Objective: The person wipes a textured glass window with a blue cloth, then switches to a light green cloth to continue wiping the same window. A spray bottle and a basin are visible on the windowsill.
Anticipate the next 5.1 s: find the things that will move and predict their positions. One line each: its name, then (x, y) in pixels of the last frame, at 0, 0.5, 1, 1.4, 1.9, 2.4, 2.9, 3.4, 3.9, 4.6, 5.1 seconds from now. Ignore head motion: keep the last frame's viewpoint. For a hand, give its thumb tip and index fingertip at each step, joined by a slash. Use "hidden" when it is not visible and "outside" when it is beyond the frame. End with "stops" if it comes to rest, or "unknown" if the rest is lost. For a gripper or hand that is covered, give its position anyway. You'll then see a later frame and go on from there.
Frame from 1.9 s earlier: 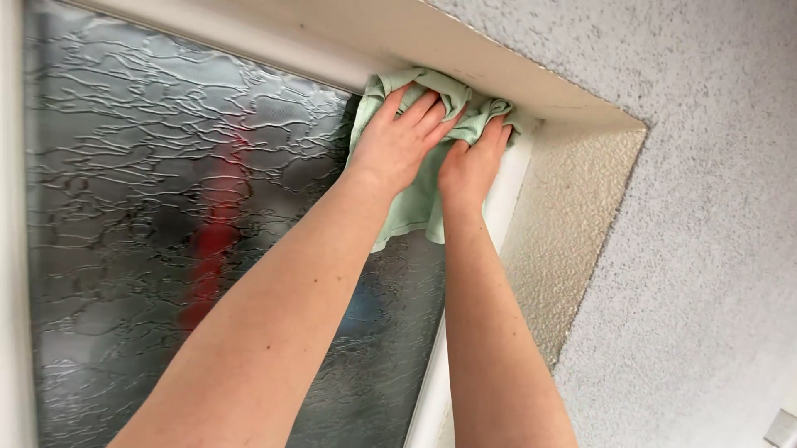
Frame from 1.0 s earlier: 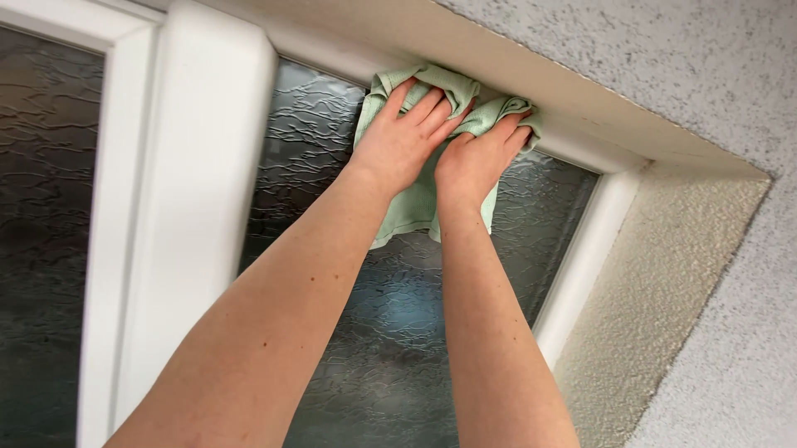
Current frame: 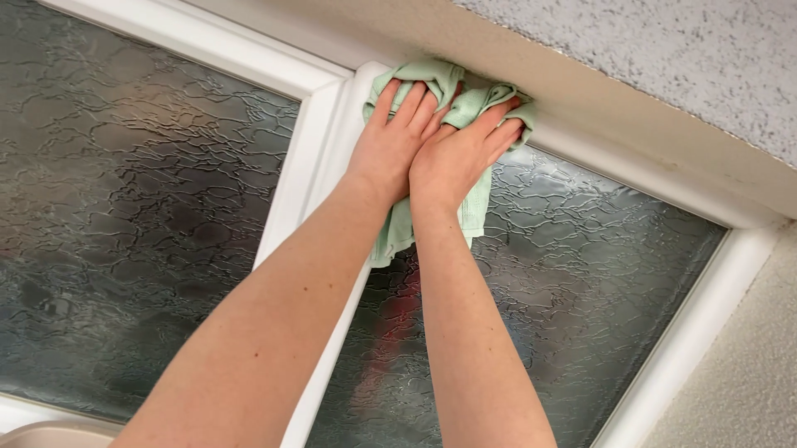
light green cloth: (448, 117) (416, 143) (407, 200) (406, 198) (424, 150) (413, 189) (398, 259) (370, 326) (345, 395) outside outside
left hand: (427, 155)/(445, 107) (413, 153)/(393, 90) (397, 210)/(386, 159) (399, 206)/(394, 155) (413, 158)/(422, 94) (406, 198)/(412, 140) (391, 265)/(396, 212) (364, 331)/(366, 279) (338, 410)/(343, 357) outside outside
right hand: (456, 132)/(505, 102) (446, 160)/(464, 118) (450, 193)/(447, 157) (451, 178)/(440, 144) (460, 142)/(448, 121) (435, 201)/(432, 165) (405, 275)/(416, 241) (376, 338)/(389, 302) (352, 408)/(367, 373) outside outside

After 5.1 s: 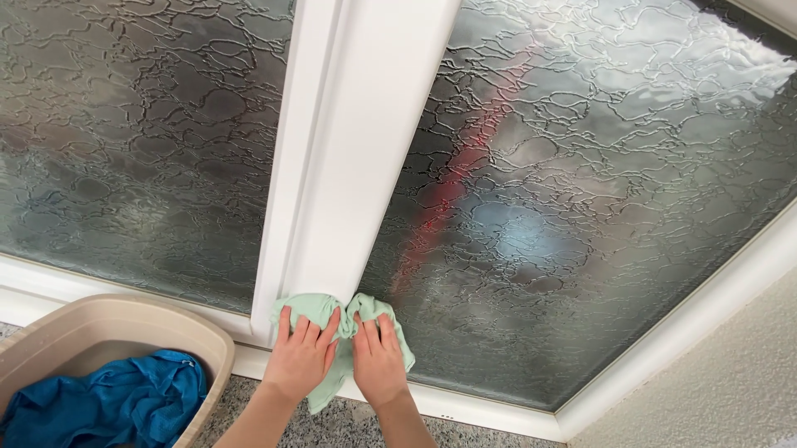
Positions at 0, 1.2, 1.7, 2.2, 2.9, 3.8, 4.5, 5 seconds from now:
light green cloth: (345, 326) (407, 386) (474, 272) (553, 26) outside outside (791, 7) (723, 95)
left hand: (337, 342)/(339, 310) (393, 363)/(387, 315) (421, 212)/(429, 224) (518, 19)/outside outside (697, 18)/outside (768, 46)/outside (699, 116)/(759, 50)
right hand: (355, 339)/(355, 316) (444, 363)/(427, 353) (531, 270)/(534, 263) (658, 33)/(690, 12) (590, 11)/outside (742, 38)/outside outside (699, 143)/(767, 123)

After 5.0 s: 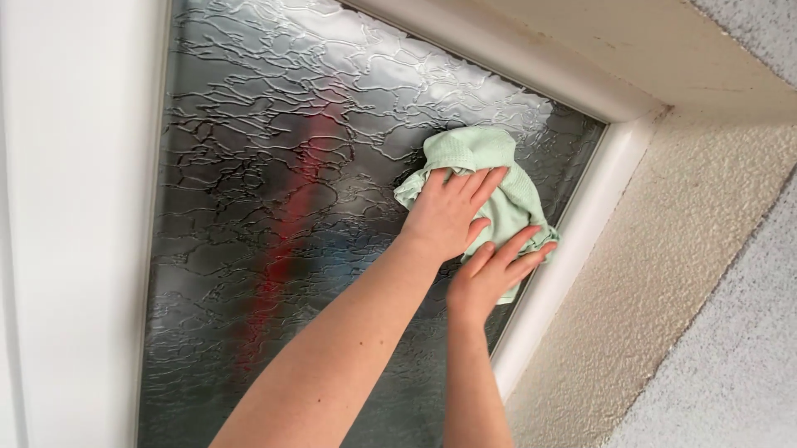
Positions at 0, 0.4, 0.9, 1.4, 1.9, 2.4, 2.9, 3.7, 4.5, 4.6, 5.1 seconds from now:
light green cloth: (496, 202) (443, 193) (358, 159) (281, 146) (271, 192) (291, 202) (378, 214) (482, 232) (457, 273) (441, 270) (344, 255)
left hand: (486, 219)/(506, 165) (436, 200)/(462, 155) (345, 164)/(366, 113) (262, 158)/(266, 97) (271, 212)/(247, 146) (293, 222)/(268, 157) (380, 233)/(370, 177) (471, 252)/(484, 208) (445, 303)/(469, 266) (428, 305)/(453, 267) (332, 284)/(356, 242)
right hand: (491, 244)/(533, 224) (432, 228)/(480, 215) (353, 193)/(404, 175) (285, 184)/(329, 151) (284, 226)/(302, 181) (320, 233)/(324, 191) (400, 237)/(405, 200) (489, 258)/(508, 229) (443, 309)/(480, 292) (424, 309)/(461, 290) (328, 291)/(366, 265)

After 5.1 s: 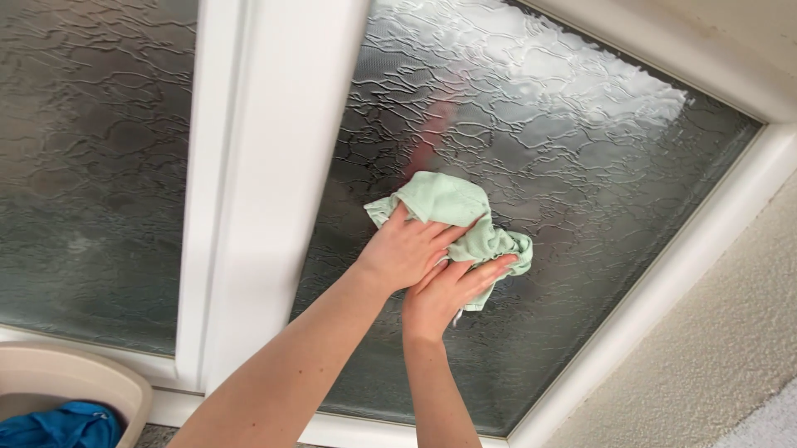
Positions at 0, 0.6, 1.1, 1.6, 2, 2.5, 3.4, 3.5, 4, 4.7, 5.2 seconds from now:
light green cloth: (463, 229) (386, 214) (394, 252) (439, 263) (491, 274) (552, 300) (457, 311) (432, 302) (358, 299) (372, 337) (422, 344)
left hand: (449, 252)/(475, 219) (379, 240)/(393, 202) (397, 279)/(399, 238) (439, 287)/(442, 250) (491, 302)/(498, 268) (541, 336)/(564, 300) (437, 336)/(467, 318) (418, 329)/(445, 307) (348, 328)/(369, 293) (373, 364)/(371, 333) (417, 369)/(425, 341)
right hand: (446, 258)/(483, 241) (379, 245)/(405, 220) (409, 286)/(416, 258) (453, 292)/(462, 264) (499, 304)/(511, 281) (554, 339)/(578, 318) (414, 333)/(452, 326) (396, 328)/(435, 320) (335, 329)/(372, 312) (399, 371)/(392, 344) (440, 384)/(441, 353)

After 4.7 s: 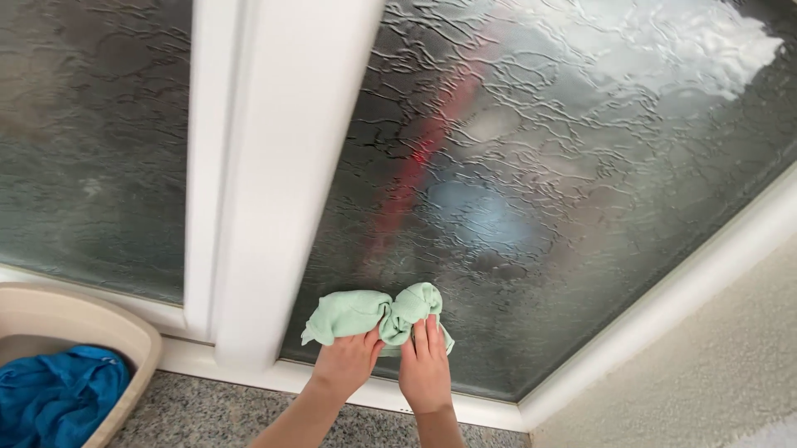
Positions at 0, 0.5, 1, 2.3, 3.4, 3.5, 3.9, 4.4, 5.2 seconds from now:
light green cloth: (384, 317) (452, 323) (515, 345) (438, 380) outside outside outside outside outside
blue cloth: (60, 395) (60, 395) (60, 395) (60, 395) (60, 395) (60, 395) (60, 395) outside outside
left hand: (384, 341)/(383, 311) (428, 346)/(438, 320) (477, 369)/(498, 349) (396, 397)/(423, 381) outside/(335, 411) outside/(344, 427) outside outside outside
right hand: (410, 348)/(404, 323) (450, 360)/(453, 331) (492, 376)/(505, 355) (418, 411)/(420, 408) (362, 427)/(353, 404) (378, 436)/(373, 404) (340, 447)/(349, 413) outside/(30, 443) outside

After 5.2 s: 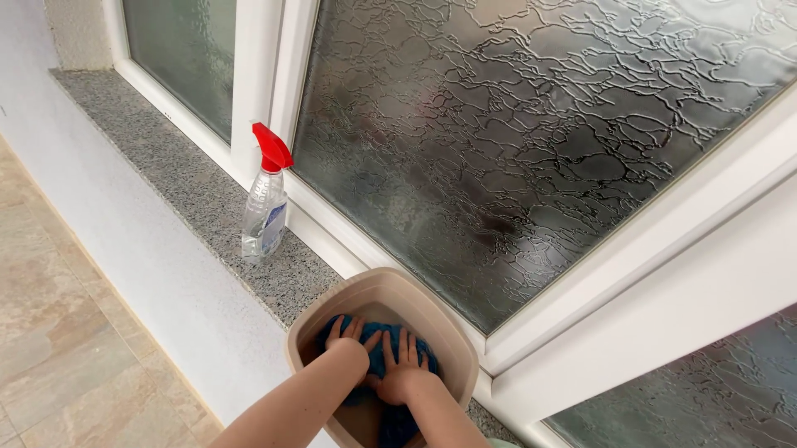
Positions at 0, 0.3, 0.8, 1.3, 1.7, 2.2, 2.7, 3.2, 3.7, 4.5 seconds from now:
blue cloth: (381, 361) (384, 374) (379, 378) (386, 379) (384, 365) (389, 361) (374, 338) (364, 317) (434, 169) (348, 365)
left hand: (370, 385)/(378, 332) (361, 392)/(393, 322) (354, 363)/(379, 340) (376, 308)/(371, 319) (397, 306)/(400, 289) (406, 327)/(415, 280) (425, 255)/(412, 263) (364, 210)/(374, 186) (412, 89)/(482, 25) (340, 348)/(368, 316)
right hand: (362, 376)/(386, 333) (394, 390)/(394, 329) (383, 422)/(384, 347) (393, 355)/(404, 360) (409, 354)/(410, 347) (442, 297)/(434, 286) (387, 339)/(401, 319) (428, 270)/(422, 255) (592, 56)/(608, 54) (353, 367)/(360, 330)

